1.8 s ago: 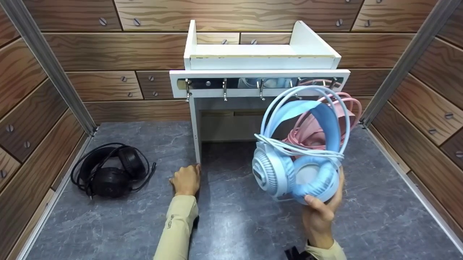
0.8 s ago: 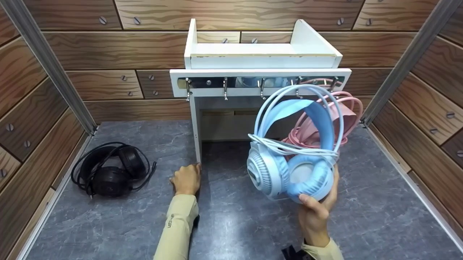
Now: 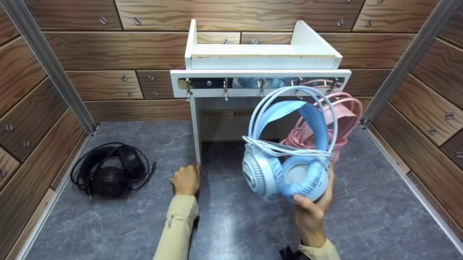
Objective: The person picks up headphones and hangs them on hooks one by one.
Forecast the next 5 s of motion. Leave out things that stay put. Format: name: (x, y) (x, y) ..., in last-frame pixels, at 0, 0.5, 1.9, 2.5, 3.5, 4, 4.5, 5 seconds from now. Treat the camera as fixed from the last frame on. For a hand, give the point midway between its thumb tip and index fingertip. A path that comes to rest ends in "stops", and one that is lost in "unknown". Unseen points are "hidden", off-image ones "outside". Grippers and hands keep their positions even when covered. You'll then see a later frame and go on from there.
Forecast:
light blue headphones: (289, 147) (286, 147) (279, 150) (275, 151) (271, 153) (269, 153) (265, 149) (257, 143)
right hand: (317, 178) (314, 178) (309, 179) (305, 180) (301, 182) (298, 181) (292, 175) (278, 171)

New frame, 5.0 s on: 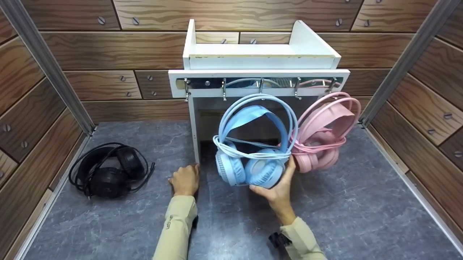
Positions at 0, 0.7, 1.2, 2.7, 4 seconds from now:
light blue headphones: (255, 143) (253, 138) (253, 135) stops
right hand: (276, 171) (272, 162) (269, 158) (276, 161) (279, 164)

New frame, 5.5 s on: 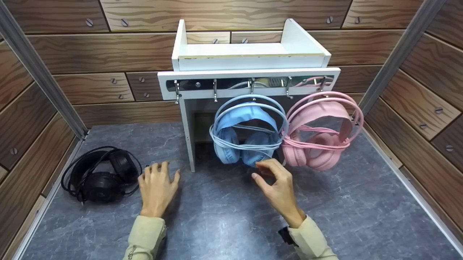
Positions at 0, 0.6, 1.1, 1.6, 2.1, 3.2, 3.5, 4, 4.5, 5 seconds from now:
left hand: (181, 169) (167, 171) (159, 172) (151, 173) (141, 171) (122, 172) (113, 173) (110, 174) (108, 177) (103, 179)
right hand: (259, 171) (254, 172) (251, 174) (250, 176) (249, 176) (247, 179) (243, 181) stops

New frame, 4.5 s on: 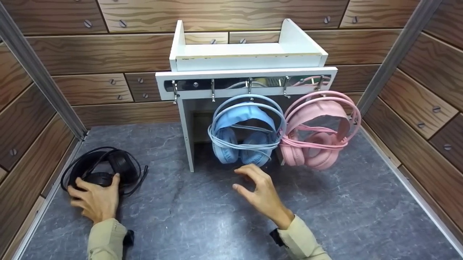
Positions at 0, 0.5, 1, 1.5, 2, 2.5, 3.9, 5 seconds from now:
black headphones: (101, 174) (102, 174) (102, 174) (105, 166) (107, 153) (109, 151) (122, 149) (128, 147)
left hand: (107, 178) (102, 180) (99, 180) (111, 174) (119, 169) (121, 168) (131, 167) (136, 169)

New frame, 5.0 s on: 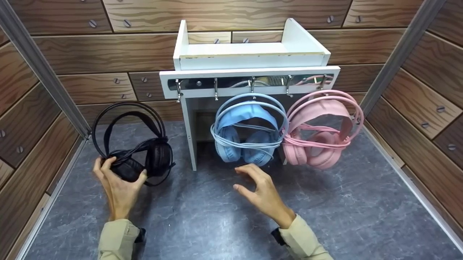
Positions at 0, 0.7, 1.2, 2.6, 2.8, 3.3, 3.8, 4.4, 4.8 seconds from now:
black headphones: (132, 145) (136, 145) (137, 146) (142, 147) (143, 148) (147, 149) (148, 149) stops
left hand: (139, 167) (142, 168) (143, 170) (146, 173) (147, 175) (149, 175) stops

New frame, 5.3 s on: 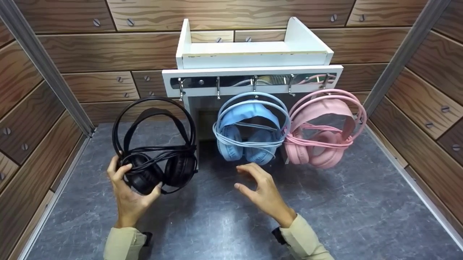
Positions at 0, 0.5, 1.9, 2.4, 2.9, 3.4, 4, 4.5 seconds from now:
black headphones: (156, 148) (156, 148) (160, 150) (162, 152) (164, 153) (167, 154) (176, 154) (178, 154)
left hand: (154, 176) (153, 176) (158, 180) (159, 181) (161, 183) (162, 184) (169, 183) (171, 183)

